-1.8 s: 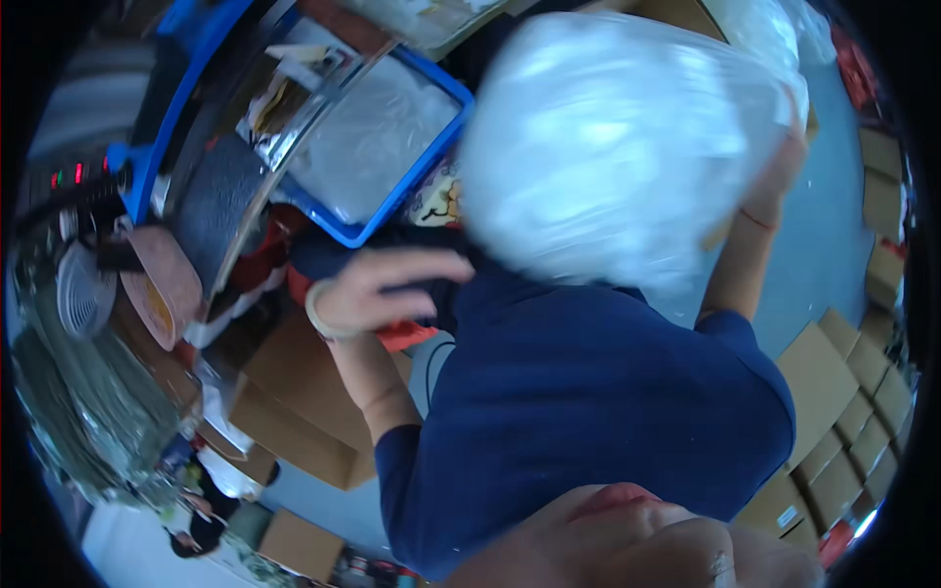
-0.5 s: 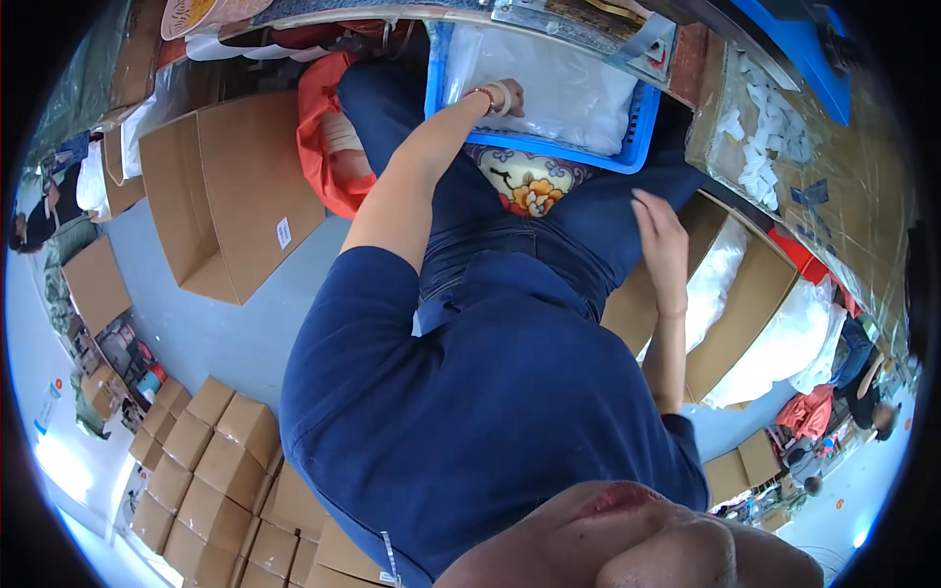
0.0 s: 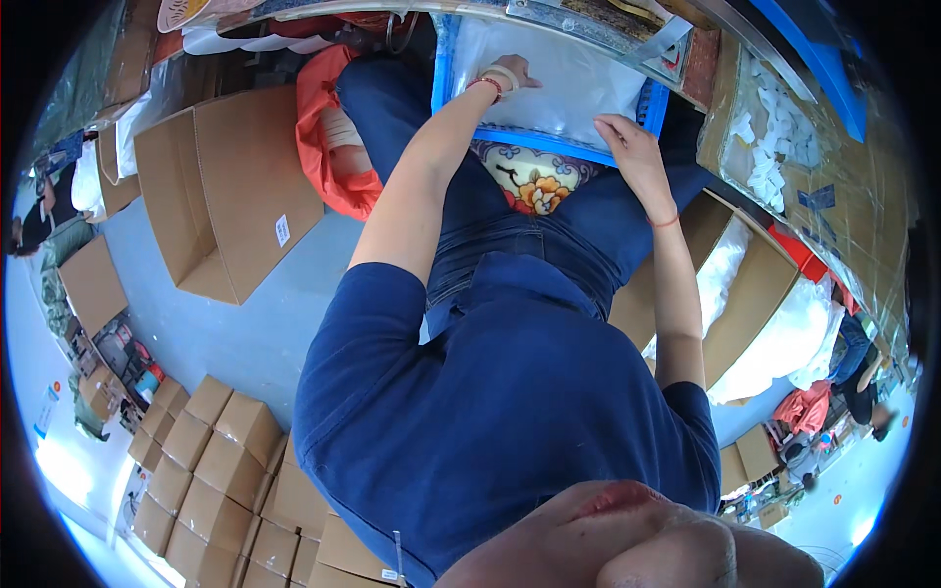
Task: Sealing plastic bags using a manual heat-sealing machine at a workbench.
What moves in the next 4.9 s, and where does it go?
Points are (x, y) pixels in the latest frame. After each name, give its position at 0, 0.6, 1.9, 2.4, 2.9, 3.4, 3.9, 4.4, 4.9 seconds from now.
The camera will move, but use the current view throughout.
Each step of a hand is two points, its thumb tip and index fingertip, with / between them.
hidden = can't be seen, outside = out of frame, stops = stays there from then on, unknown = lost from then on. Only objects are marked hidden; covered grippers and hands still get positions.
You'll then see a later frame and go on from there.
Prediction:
large clear liner bag: (547, 85) (547, 88) (538, 169) (542, 130) (556, 122) (555, 119) (542, 81) (551, 91) (550, 89)
left hand: (535, 89)/(516, 81) (493, 35)/(490, 33) (371, 113)/(391, 79) (401, 59)/(412, 40) (347, 100)/(364, 80) (379, 95)/(405, 86) (413, 26)/(416, 31) (415, 13)/(406, 14) (413, 26)/(409, 18)
right hand: (603, 127)/(603, 121) (611, 81)/(607, 67) (690, 218)/(687, 193) (679, 134)/(681, 121) (707, 190)/(701, 172) (683, 194)/(667, 176) (672, 105)/(684, 107) (705, 72)/(718, 64) (702, 55)/(714, 47)

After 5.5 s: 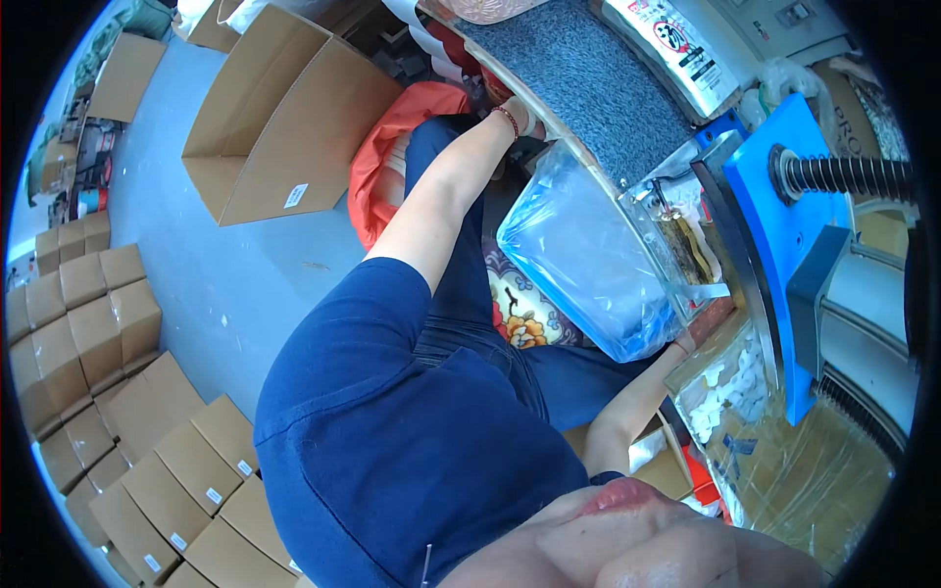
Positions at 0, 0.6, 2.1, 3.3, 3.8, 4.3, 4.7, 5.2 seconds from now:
stack of small plastic bags: hidden hidden (416, 179) (437, 244) (427, 199) (377, 128) (329, 100) (658, 65)
yellow rubber band: hidden hidden hidden hidden (451, 180) (427, 121) hidden hidden
left hand: (547, 136)/(547, 126) (550, 144)/(550, 132) (431, 172)/(408, 185) (420, 265)/(417, 193) (437, 209)/(433, 168) (388, 148)/(356, 134) (325, 132)/(296, 112) (642, 69)/(643, 42)
right hand: (721, 294)/(735, 290) (714, 302)/(730, 298) (624, 271)/(629, 272) (503, 231)/(506, 209) (504, 203)/(538, 170) (432, 121)/(439, 112) outside (639, 310)/(644, 288)

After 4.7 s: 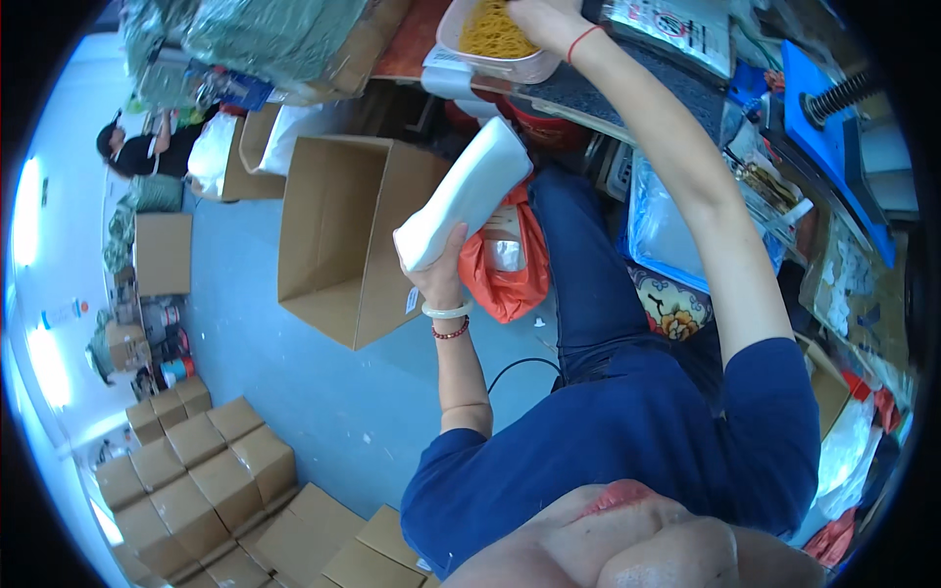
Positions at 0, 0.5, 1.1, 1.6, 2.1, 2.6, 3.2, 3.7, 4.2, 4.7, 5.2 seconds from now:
stack of small plastic bags: (463, 194) (692, 65) (729, 129) stops
small clear plastic bag: hidden hidden hidden hidden (669, 144) (747, 237) (740, 223) (729, 211) hidden hidden hidden
small clear plastic bag: hidden hidden hidden hidden hidden hidden hidden (695, 139) (750, 213) (768, 265) (767, 288)
small white label: hidden hidden hidden (835, 237) (848, 265) (792, 251) hidden hidden hidden hidden hidden
small white label: hidden hidden hidden hidden hidden hidden hidden (834, 246) (784, 271) (796, 236) (770, 248)
left hand: (463, 225)/(423, 216) (664, 63)/(647, 39) (678, 82)/(681, 44) (688, 85)/(684, 55) (678, 158)/(681, 147) (741, 248)/(737, 239) (752, 203)/(754, 206) (680, 161)/(684, 134) (708, 204)/(707, 192) (747, 258)/(744, 254) (742, 259)/(741, 258)
right hand: (526, 16)/(522, 14) (764, 254)/(762, 235) (831, 245)/(838, 237) (834, 242)/(842, 228) (843, 262)/(849, 251) (802, 261)/(805, 241) (830, 256)/(833, 245) (831, 251)/(837, 243) (788, 275)/(795, 257) (793, 252)/(795, 233) (777, 256)/(777, 237)

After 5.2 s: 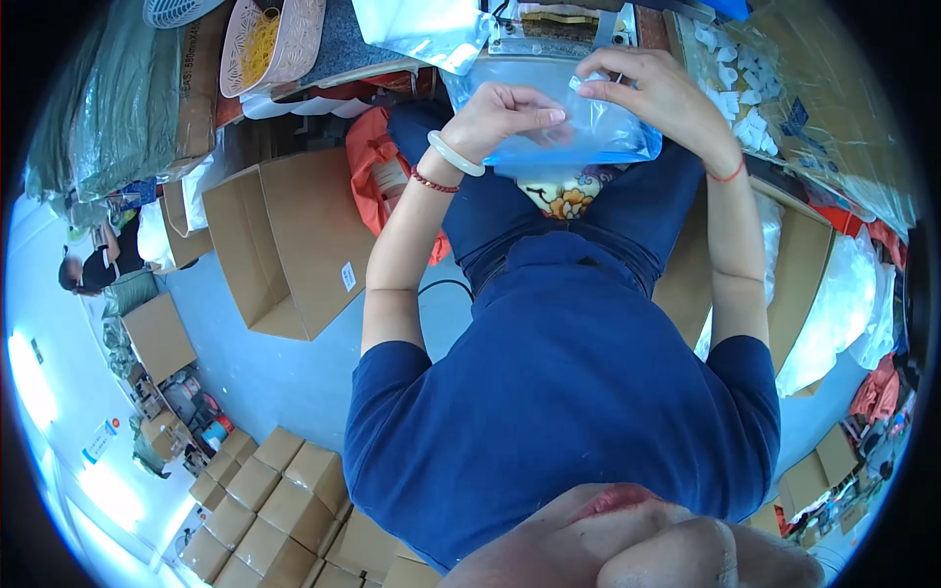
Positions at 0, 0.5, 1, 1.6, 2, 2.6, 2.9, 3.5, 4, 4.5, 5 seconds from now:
small clear plastic bag: (566, 129) (564, 70) (554, 73) hidden hidden hidden hidden hidden hidden hidden hidden
small clear plastic bag: (444, 41) (444, 41) (446, 49) (426, 50) (532, 80) (560, 83) (572, 81) (560, 67) hidden hidden hidden
small clear plastic bag: hidden hidden hidden hidden hidden hidden hidden hidden hidden (464, 59) (423, 53)
small white label: hidden hidden (641, 87) (593, 69) (585, 60) hidden hidden hidden hidden hidden hidden
small white label: hidden hidden hidden hidden hidden hidden hidden hidden (709, 51) (606, 105) (587, 120)
left hand: (555, 113)/(562, 112) (537, 47)/(548, 47) (445, 62)/(443, 50) (452, 50)/(460, 36) (524, 92)/(519, 83) (551, 48)/(567, 50) (545, 49)/(559, 51) (409, 6)/outside (446, 23)/outside (463, 71)/(463, 57) (451, 63)/(452, 49)
right hand: (589, 89)/(587, 70) (707, 82)/(703, 61) (644, 93)/(645, 68) (601, 91)/(603, 66) (594, 83)/(594, 56) (639, 90)/(637, 77) (564, 158)/(560, 148) (642, 167)/(642, 145) (706, 56)/(721, 46) (615, 111)/(617, 87) (584, 132)/(586, 110)

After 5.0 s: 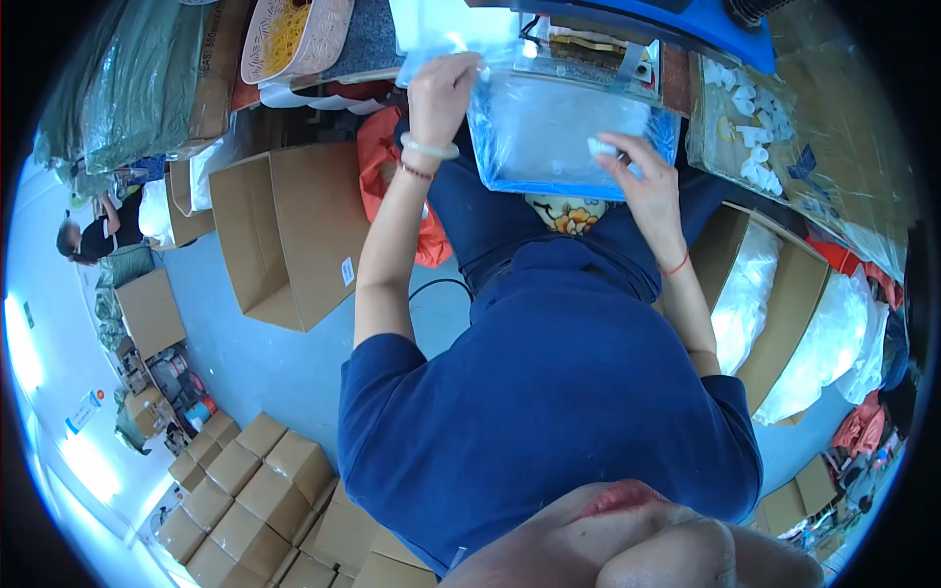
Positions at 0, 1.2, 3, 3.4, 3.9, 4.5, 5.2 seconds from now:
small clear plastic bag: (448, 62) (586, 94) hidden hidden hidden hidden hidden
small clear plastic bag: hidden hidden (469, 62) (432, 56) (546, 96) (580, 94) (579, 98)
small white label: hidden hidden (728, 95) (644, 122) (601, 90) hidden hidden
left hand: (475, 74)/(477, 60) (563, 76)/(572, 78) (488, 73)/(488, 46) (475, 67)/(476, 60) (541, 107)/(538, 97) (578, 76)/(589, 77) (482, 61)/(481, 53)
right hand: (598, 158)/(603, 137) (712, 83)/(715, 70) (724, 94)/(731, 80) (651, 126)/(655, 103) (616, 110)/(613, 84) (755, 144)/(758, 146) (730, 127)/(742, 108)

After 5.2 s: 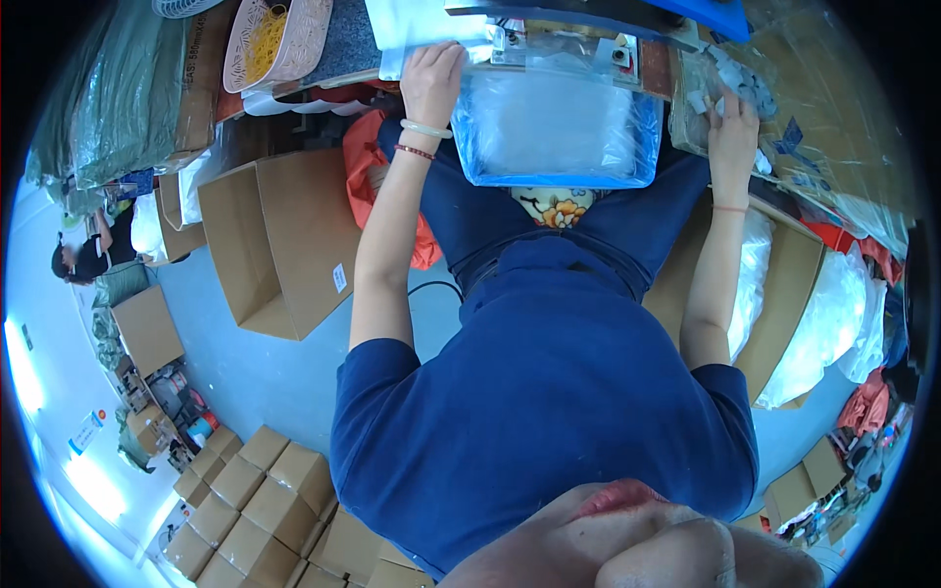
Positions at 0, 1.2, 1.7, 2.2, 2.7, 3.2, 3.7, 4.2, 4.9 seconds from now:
small clear plastic bag: (434, 56) (559, 135) (563, 92) (557, 86) hidden hidden hidden hidden hidden
small clear plastic bag: hidden hidden hidden (438, 52) (509, 70) (548, 144) (555, 94) (562, 90) (557, 85)
small white label: (720, 106) (587, 104) hidden hidden hidden hidden hidden hidden hidden
small white label: hidden hidden hidden hidden (598, 99) (581, 89) (587, 76) hidden hidden
left hand: (460, 57)/(458, 50) (549, 125)/(550, 123) (554, 59)/(568, 64) (463, 69)/(462, 49) (485, 86)/(480, 73) (550, 126)/(558, 130) (545, 109)/(544, 103) (554, 66)/(568, 67) (461, 70)/(461, 59)
right hand: (713, 108)/(724, 88) (594, 105)/(587, 78) (700, 91)/(697, 78) (697, 110)/(698, 95) (603, 111)/(602, 90) (588, 95)/(583, 76) (597, 83)/(593, 65) (682, 74)/(688, 54) (718, 80)/(729, 71)

